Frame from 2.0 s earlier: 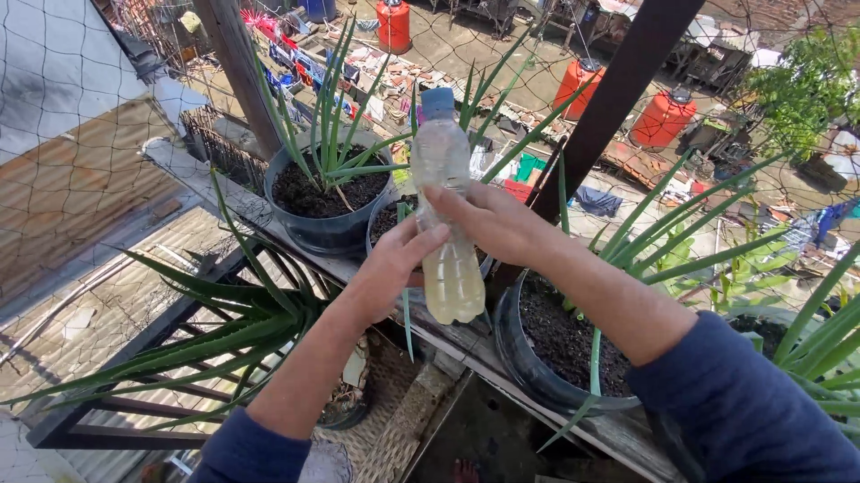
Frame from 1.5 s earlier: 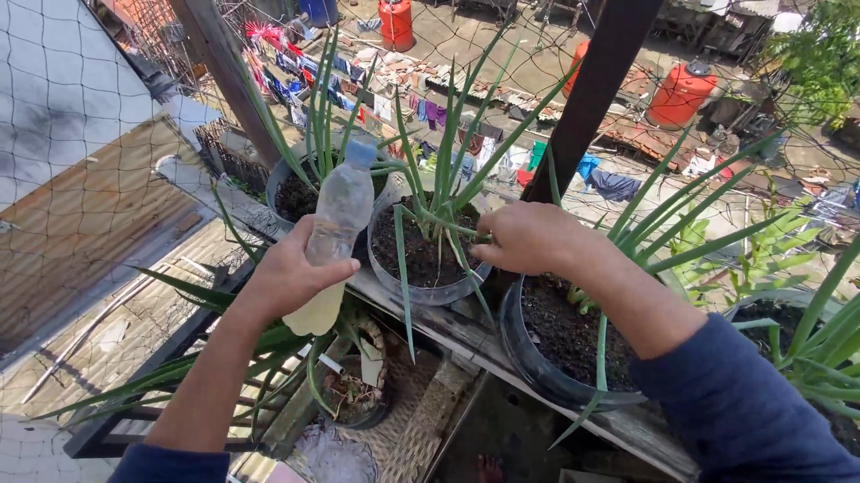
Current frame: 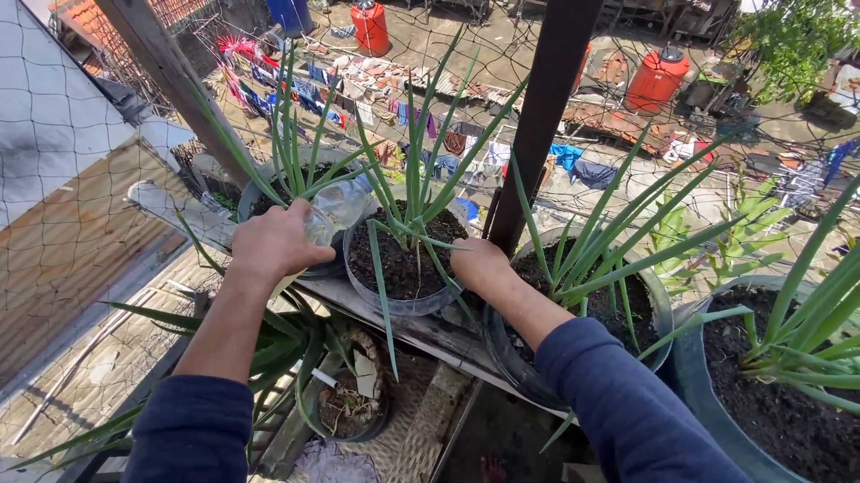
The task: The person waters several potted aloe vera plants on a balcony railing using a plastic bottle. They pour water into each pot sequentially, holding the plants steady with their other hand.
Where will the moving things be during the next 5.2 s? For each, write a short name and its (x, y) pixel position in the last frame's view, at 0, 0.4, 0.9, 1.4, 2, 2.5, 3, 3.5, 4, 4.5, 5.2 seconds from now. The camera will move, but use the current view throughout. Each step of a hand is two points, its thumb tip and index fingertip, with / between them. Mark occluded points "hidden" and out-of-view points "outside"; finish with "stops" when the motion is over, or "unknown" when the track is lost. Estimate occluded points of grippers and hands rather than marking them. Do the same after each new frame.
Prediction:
clear plastic bottle with blue cap: (314, 228) (326, 220) (334, 211) (325, 202) (319, 199) (288, 227) (290, 234) (278, 244) (292, 235) (294, 239) (290, 229)
left hand: (342, 250)/(307, 217) (353, 244)/(321, 208) (363, 236)/(330, 200) (357, 224)/(337, 184) (351, 216)/(331, 173) (317, 248)/(293, 205) (307, 245)/(293, 214) (292, 257)/(283, 221) (313, 253)/(298, 214) (316, 262)/(300, 221) (317, 253)/(293, 211)
right hand: (462, 258)/(464, 260) (458, 249)/(459, 245) (456, 257)/(451, 250) (456, 259)/(452, 254) (456, 259)/(451, 260) (457, 258)/(449, 250) stops

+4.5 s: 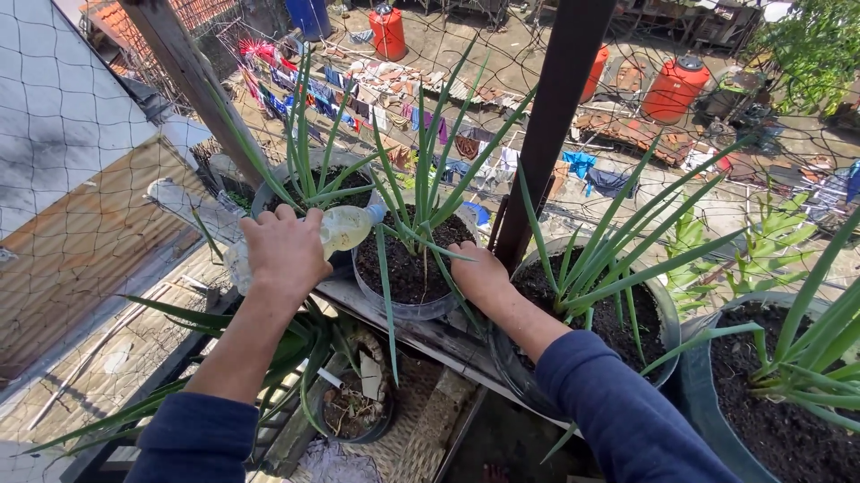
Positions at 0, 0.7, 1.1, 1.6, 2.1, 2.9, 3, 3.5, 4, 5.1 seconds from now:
clear plastic bottle with blue cap: (305, 239) (301, 229) (333, 211) (339, 202) (357, 189) (330, 208) (323, 212) (291, 233) (300, 226) (317, 257)
left hand: (326, 262)/(312, 221) (327, 253)/(305, 211) (355, 236)/(339, 193) (350, 221)/(351, 184) (362, 211)/(374, 174) (334, 215)/(338, 187) (329, 225)/(332, 190) (297, 237)/(302, 213) (302, 227)/(310, 206) (317, 267)/(325, 238)

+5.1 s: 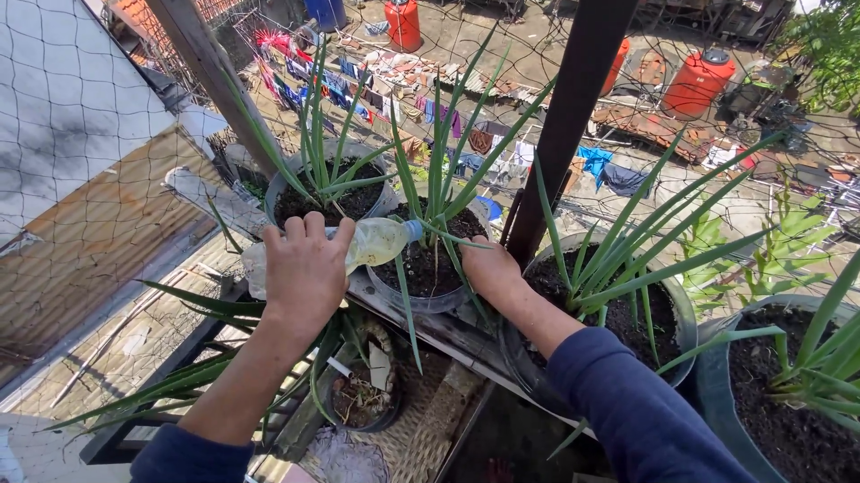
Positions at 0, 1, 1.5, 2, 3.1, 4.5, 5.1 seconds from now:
clear plastic bottle with blue cap: (331, 251) (340, 238) (368, 219) (392, 202) (399, 165) (405, 152) (413, 166)
left hand: (330, 261)/(339, 231) (354, 266)/(351, 217) (375, 247)/(380, 191) (394, 213)/(404, 176) (406, 166)/(409, 140) (412, 146)/(414, 125) (417, 166)/(424, 142)
right hand: (472, 256)/(468, 250) (470, 257)/(467, 255) (476, 259)/(473, 251) (491, 273)/(484, 261) (489, 281)/(477, 257) stops

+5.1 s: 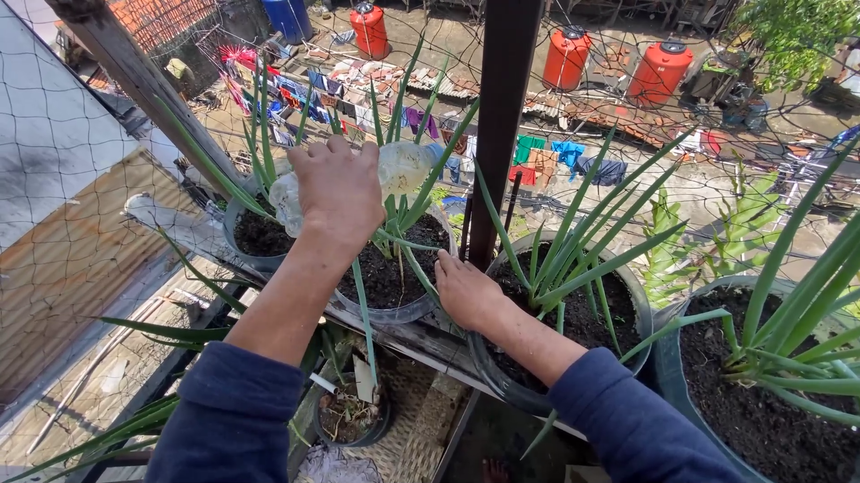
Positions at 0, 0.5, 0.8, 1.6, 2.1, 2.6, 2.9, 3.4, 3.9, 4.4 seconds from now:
clear plastic bottle with blue cap: (356, 180) (307, 176) (299, 180) (286, 224) (232, 280) (266, 236) (300, 222) (320, 215) (318, 212) (290, 224)
left hand: (359, 180)/(366, 155) (313, 186)/(315, 146) (313, 199)/(311, 151) (326, 246)/(293, 194) (260, 316)/(234, 246) (295, 254)/(274, 213) (322, 243)/(306, 202) (341, 235)/(327, 198) (338, 232)/(323, 197) (306, 242)/(294, 206)
right hand: (450, 287)/(438, 264) (449, 286)/(439, 264) (448, 287)/(438, 264) (447, 289)/(438, 266) (441, 250)/(418, 243) (422, 254)/(419, 253) stops

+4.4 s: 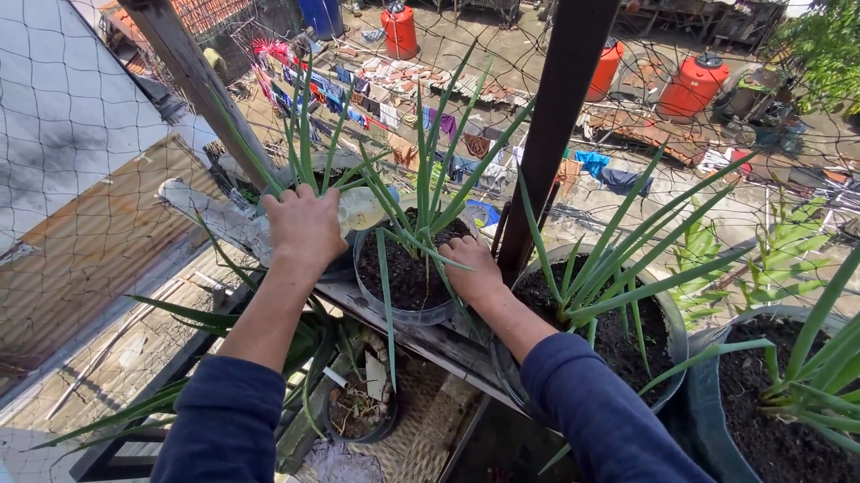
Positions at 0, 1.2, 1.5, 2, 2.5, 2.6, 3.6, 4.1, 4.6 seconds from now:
clear plastic bottle with blue cap: (327, 216) (294, 244) (319, 216) (353, 200) (320, 202) (317, 206) (296, 282) (347, 267) (395, 292)
left hand: (341, 235)/(332, 199) (317, 271)/(300, 223) (336, 236)/(323, 199) (369, 217)/(357, 181) (325, 209)/(324, 185) (319, 212)/(319, 188) (318, 307)/(302, 262) (370, 297)/(353, 247) (443, 293)/(395, 269)
right hand: (448, 261)/(447, 257) (448, 259)/(446, 256) (447, 260)/(446, 258) (446, 260)/(446, 258) (448, 260)/(446, 259) (448, 260)/(445, 258) (452, 258)/(445, 253) (483, 262)/(468, 247) (500, 292)/(481, 277)

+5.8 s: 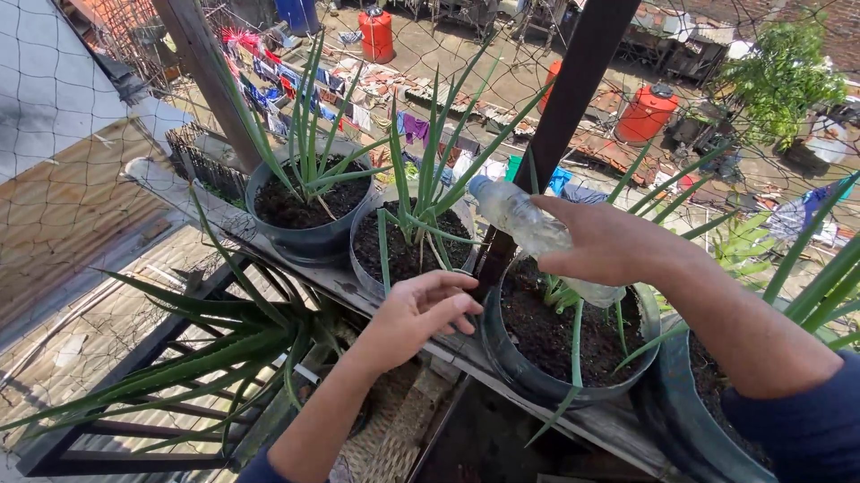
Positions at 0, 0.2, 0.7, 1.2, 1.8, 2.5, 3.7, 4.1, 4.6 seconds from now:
clear plastic bottle with blue cap: (544, 237) (532, 229) (500, 199) (502, 201) (505, 198) (498, 183) (503, 186) (504, 193) (509, 196)
left hand: (468, 300)/(479, 282) (357, 269)/(359, 257) (373, 304)/(374, 274) (378, 317)/(383, 278) (380, 321)/(381, 281) (374, 308)/(373, 264) (381, 317)/(370, 264) stops
right hand: (536, 276)/(532, 208) (505, 251)/(521, 194) (465, 220)/(495, 168) (472, 223)/(496, 173) (476, 211)/(499, 167) (472, 191)/(495, 159) (472, 198)/(494, 167) (470, 201)/(492, 171) (484, 205)/(502, 172)

